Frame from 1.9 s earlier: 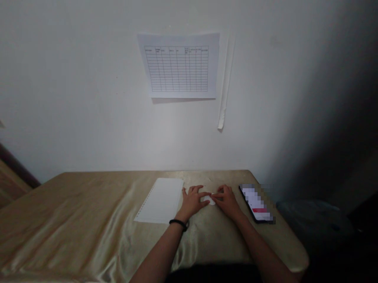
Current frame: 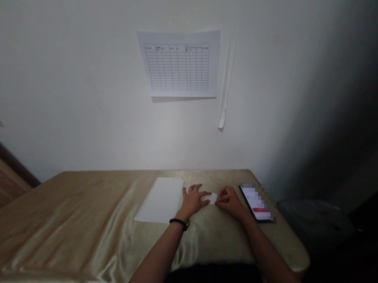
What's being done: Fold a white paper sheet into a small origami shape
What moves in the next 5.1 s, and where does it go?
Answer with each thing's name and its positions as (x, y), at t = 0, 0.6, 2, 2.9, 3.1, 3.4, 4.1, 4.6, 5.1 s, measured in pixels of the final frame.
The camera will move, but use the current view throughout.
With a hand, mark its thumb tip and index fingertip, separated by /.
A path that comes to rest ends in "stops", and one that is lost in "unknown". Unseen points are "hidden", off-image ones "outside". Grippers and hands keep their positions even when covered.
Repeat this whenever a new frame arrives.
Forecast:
right hand: (218, 203)/(218, 203) (219, 196)/(217, 194) (217, 202)/(215, 201) (217, 196)/(215, 195) (217, 202)/(216, 202) (217, 202)/(216, 203) (215, 195)/(215, 194) (218, 194)/(215, 190) (213, 201)/(211, 195)

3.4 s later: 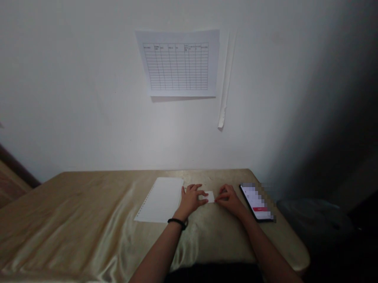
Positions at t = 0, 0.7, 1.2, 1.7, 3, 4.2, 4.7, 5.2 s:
right hand: (218, 202)/(216, 202) (216, 195)/(215, 194) (218, 194)/(215, 190) (213, 200)/(212, 195) (216, 201)/(212, 200) (215, 195)/(213, 193) (216, 201)/(216, 202) (216, 198)/(216, 199)

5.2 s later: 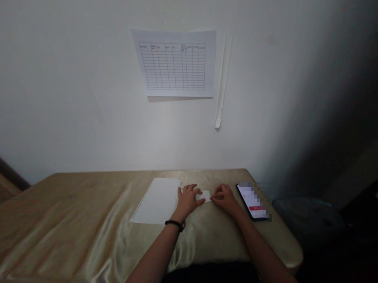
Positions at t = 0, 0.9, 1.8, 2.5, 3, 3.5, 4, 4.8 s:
right hand: (213, 198)/(213, 199) (212, 196)/(210, 192) (215, 194)/(212, 192) (214, 192)/(213, 192) (215, 198)/(213, 198) (214, 193)/(213, 193) (214, 197)/(213, 196) (215, 192)/(214, 191)

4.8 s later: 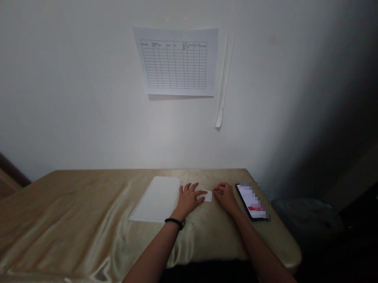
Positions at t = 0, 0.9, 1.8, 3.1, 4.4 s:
right hand: (215, 192)/(214, 191) (214, 200)/(213, 199) (214, 196)/(212, 193) (214, 193)/(213, 194) (214, 193)/(213, 193)

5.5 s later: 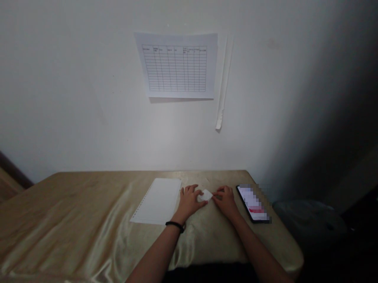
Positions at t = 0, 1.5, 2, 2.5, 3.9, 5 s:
right hand: (214, 196)/(213, 195) (212, 195)/(211, 194) (214, 199)/(212, 199) (212, 202)/(211, 203) (213, 198)/(211, 198) (214, 198)/(213, 199)

